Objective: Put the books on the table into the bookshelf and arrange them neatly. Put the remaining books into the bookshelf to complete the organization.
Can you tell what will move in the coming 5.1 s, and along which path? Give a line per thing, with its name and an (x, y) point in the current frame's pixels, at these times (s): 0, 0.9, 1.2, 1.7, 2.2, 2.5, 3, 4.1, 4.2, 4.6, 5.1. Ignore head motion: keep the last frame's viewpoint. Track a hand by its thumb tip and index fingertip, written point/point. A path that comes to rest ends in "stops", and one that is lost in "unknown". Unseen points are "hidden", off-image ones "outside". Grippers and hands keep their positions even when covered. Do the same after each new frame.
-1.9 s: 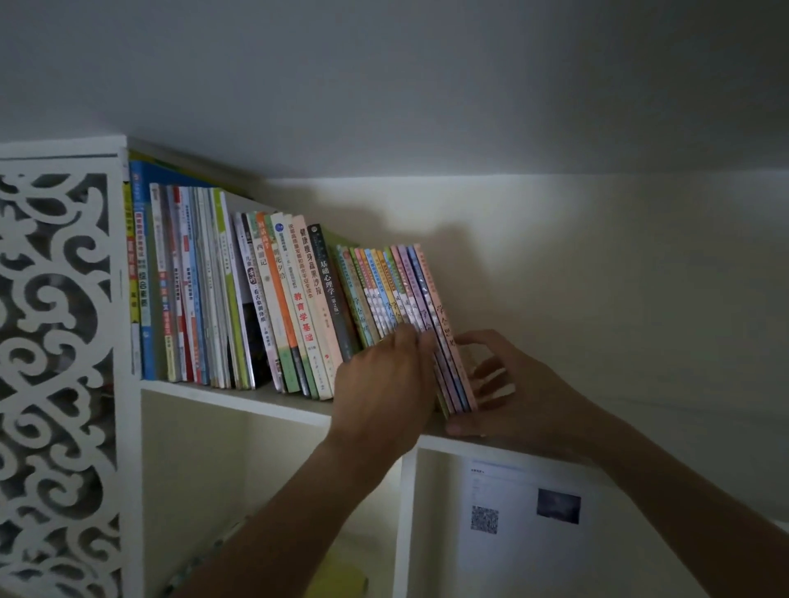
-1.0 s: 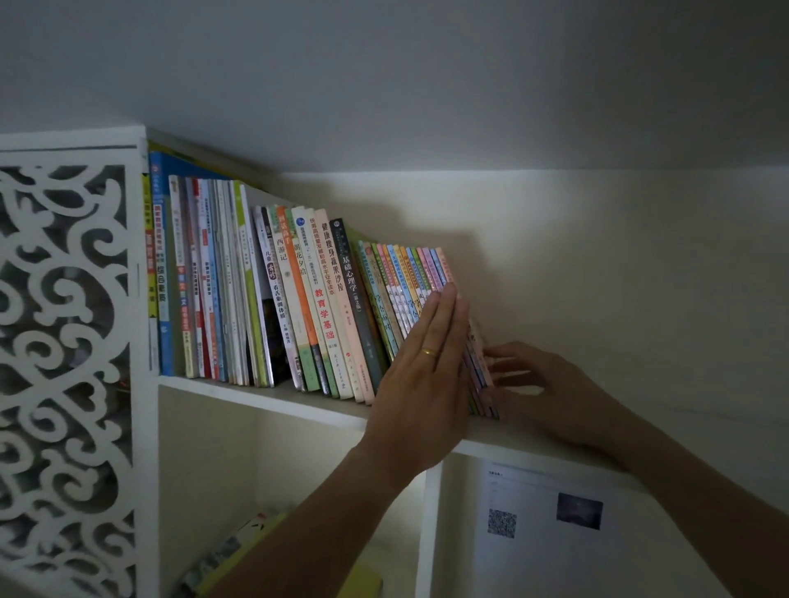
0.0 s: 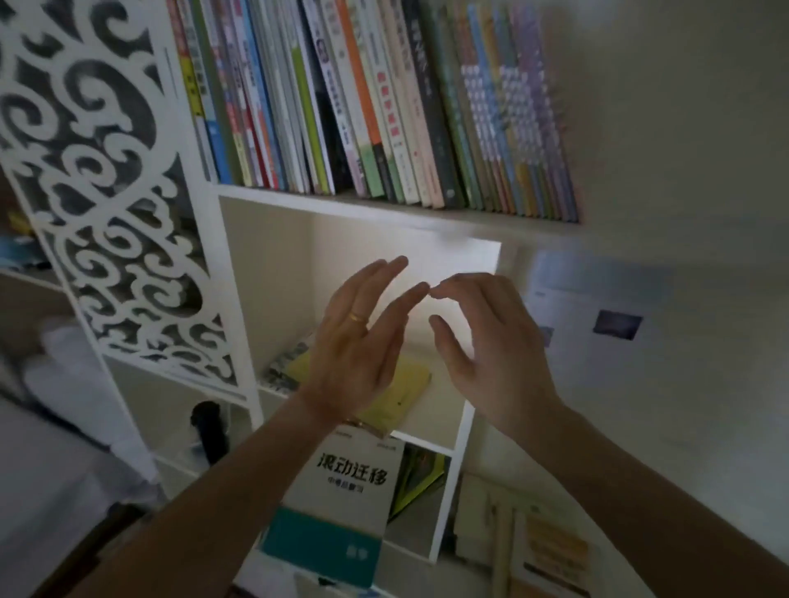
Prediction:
yellow-green book with orange flower: (385, 388) (386, 323) (356, 344) (383, 378) (354, 383) stops
stack of illustrated picture books: (284, 366) (284, 366) (305, 353) (296, 356) (315, 330) (361, 317) (362, 343) outside outside outside outside
left hand: (397, 314)/(412, 283) (304, 375)/(305, 397) (320, 398)/(315, 405) (306, 365)/(303, 386) (310, 373)/(303, 366) (344, 351)/(326, 332) (352, 370)/(337, 351) outside outside outside outside
right hand: (444, 314)/(442, 294) (406, 349)/(414, 358) (379, 362)/(388, 362) (353, 410)/(358, 392) (354, 354)/(363, 339) (385, 346)/(397, 310) (385, 369)/(393, 343) outside outside outside outside

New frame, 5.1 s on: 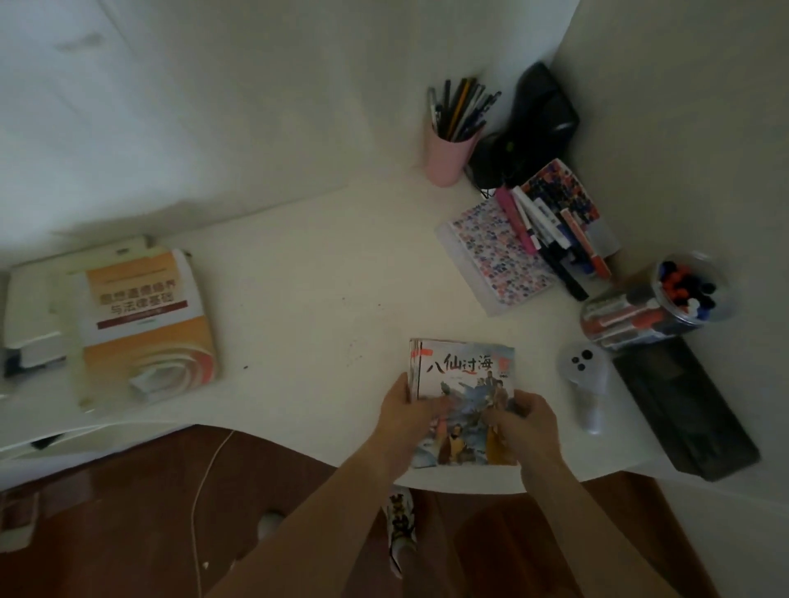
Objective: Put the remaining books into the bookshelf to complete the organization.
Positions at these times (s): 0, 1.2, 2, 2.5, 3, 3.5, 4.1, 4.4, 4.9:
stack of illustrated picture books: (462, 402) (303, 341) (294, 344) (294, 344) (294, 344) hidden hidden hidden hidden
orange-white textbook bundled with a cream book: (142, 328) (142, 328) (129, 327) (108, 315) (114, 326) hidden hidden hidden hidden
left hand: (459, 404)/(442, 382) (284, 360)/(260, 362) (100, 337)/(77, 332) (67, 356)/(51, 317) (96, 369)/(82, 340) unknown
right hand: (482, 410)/(506, 396) (334, 348)/(351, 355) (141, 321)/(186, 306) (118, 325)/(131, 288) (131, 337)/(118, 305) unknown

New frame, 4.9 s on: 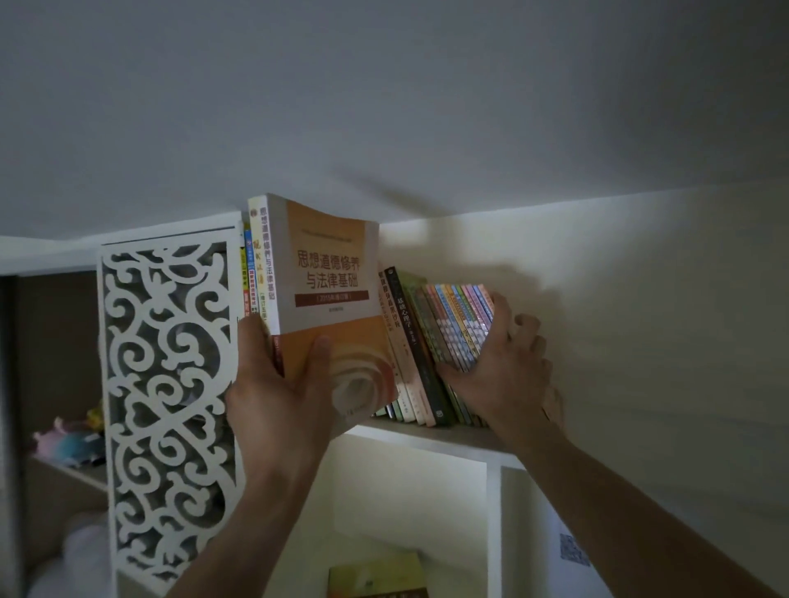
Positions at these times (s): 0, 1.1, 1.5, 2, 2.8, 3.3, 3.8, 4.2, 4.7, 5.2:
thin colorful children's books: (461, 333) (487, 320) (571, 305) (575, 317) (486, 336) (482, 339) (482, 340) (491, 355) stops
yellow-green book with orange flower: (376, 580) (376, 580) (376, 580) (376, 580) (376, 580) (376, 580) (376, 580) (376, 580) (376, 580) outside
orange-white textbook bundled with a cream book: (323, 314) (338, 329) (404, 314) (430, 340) (407, 316) (401, 300) (405, 303) (420, 342) stops
black-spined green book: (417, 348) (436, 315) (519, 319) (518, 334) (435, 348) stops
left hand: (320, 338)/(291, 325) (330, 351)/(305, 326) (397, 334)/(370, 321) (442, 367)/(405, 341) (435, 391)/(409, 335) (438, 386)/(418, 323) (444, 393)/(423, 327) (420, 447)/(414, 395) (404, 476)/(402, 429) outside
right hand: (432, 365)/(495, 294) (430, 352)/(526, 288) (509, 326)/(636, 282) (522, 341)/(639, 285) (446, 365)/(524, 313) (441, 378)/(527, 330) (447, 404)/(526, 360) (465, 423)/(538, 375) (489, 500)/(510, 444) outside

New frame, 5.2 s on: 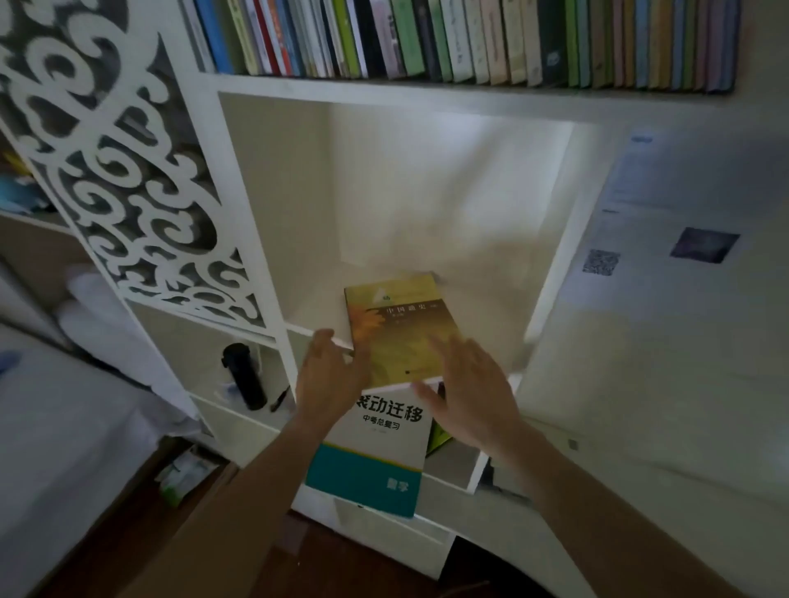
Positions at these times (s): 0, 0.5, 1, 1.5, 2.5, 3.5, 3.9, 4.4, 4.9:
thin colorful children's books: (653, 43) (653, 43) (653, 43) outside outside outside outside outside outside
yellow-green book with orange flower: (401, 330) (394, 330) outside outside hidden outside outside outside outside
left hand: (370, 336)/(334, 336) (342, 366)/(342, 350) (337, 78)/(309, 36) outside outside (638, 3)/outside (627, 36)/outside (623, 14)/outside (415, 303)/(405, 257)
right hand: (413, 381)/(428, 332) (442, 345)/(464, 315) outside outside outside outside outside outside (499, 289)/(535, 224)

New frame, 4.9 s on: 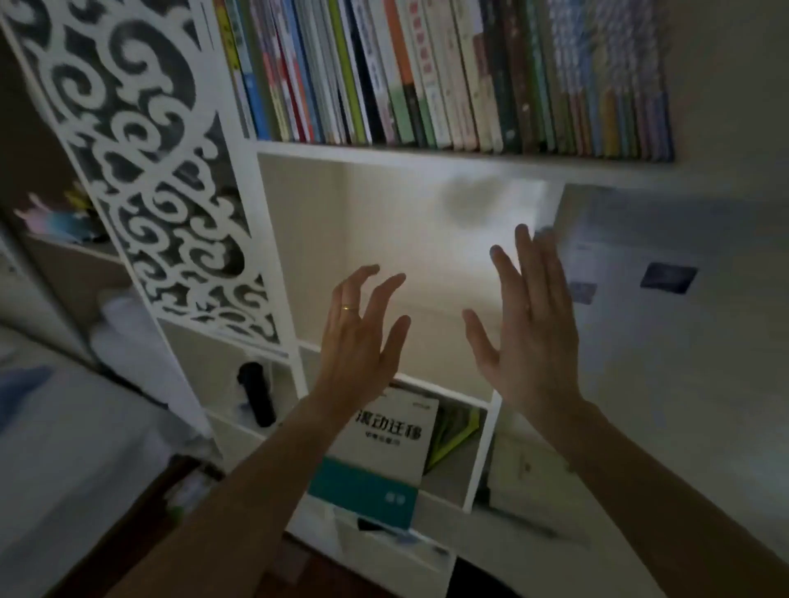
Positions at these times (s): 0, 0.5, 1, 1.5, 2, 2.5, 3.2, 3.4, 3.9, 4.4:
white and teal workbooks: (380, 454) (380, 454) (380, 447) (352, 497) (418, 549) (643, 570) (648, 565) (661, 560) (587, 348) (233, 79)
left hand: (406, 316)/(398, 278) (329, 480)/(312, 467) (359, 464)/(343, 461) (312, 533)/(309, 496) (373, 591)/(369, 542) (564, 563)/(561, 539) (621, 572)/(603, 535) (644, 572)/(614, 533) (542, 373)/(509, 331) (172, 145)/(119, 124)
right hand: (473, 305)/(501, 252) (415, 500)/(420, 476) (404, 486)/(417, 483) (375, 507)/(383, 485) outside/(447, 569) outside/(677, 583) outside/(671, 579) outside/(681, 573) (660, 394)/(638, 337) (282, 79)/(322, 44)

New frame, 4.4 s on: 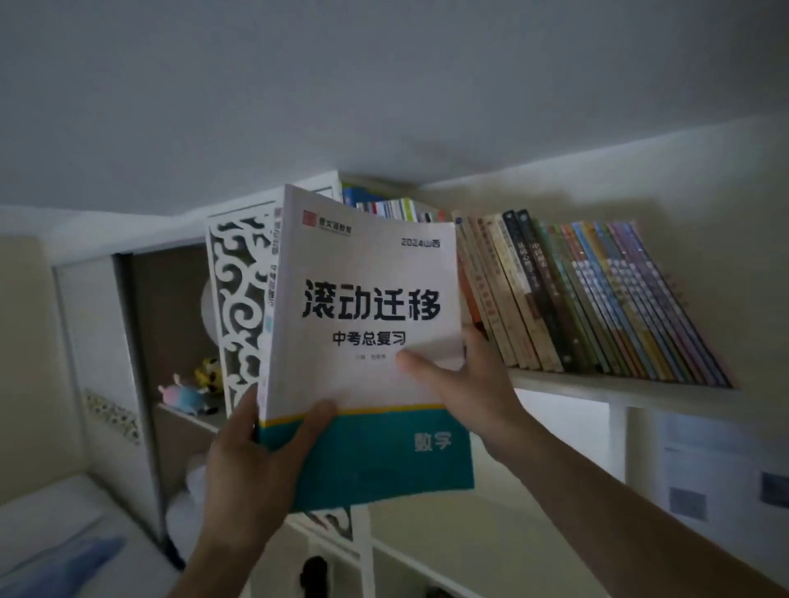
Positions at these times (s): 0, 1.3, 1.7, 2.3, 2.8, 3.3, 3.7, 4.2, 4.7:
white and teal workbooks: (367, 351) (291, 283) (283, 294) (306, 281) (322, 280) (338, 255) (390, 243) (396, 259) (374, 250)
row of assorted books and magazines: (469, 265) (469, 265) (433, 257) (438, 264) (464, 271) (504, 264) (515, 261) (505, 257) (466, 255)
left hand: (330, 402)/(304, 392) (273, 335)/(251, 345) (276, 339)/(242, 336) (295, 329)/(277, 337) (314, 330)/(297, 332) (328, 312)/(311, 312) (377, 298)/(356, 296) (411, 298)/(393, 283) (398, 305)/(384, 294)
right hand: (399, 354)/(423, 325) (385, 342)/(369, 308) (388, 326)/(375, 308) (385, 334)/(390, 308) (400, 345)/(405, 293) (432, 344)/(433, 292) (434, 343)/(438, 296) (428, 343)/(431, 293) (402, 343)/(401, 291)

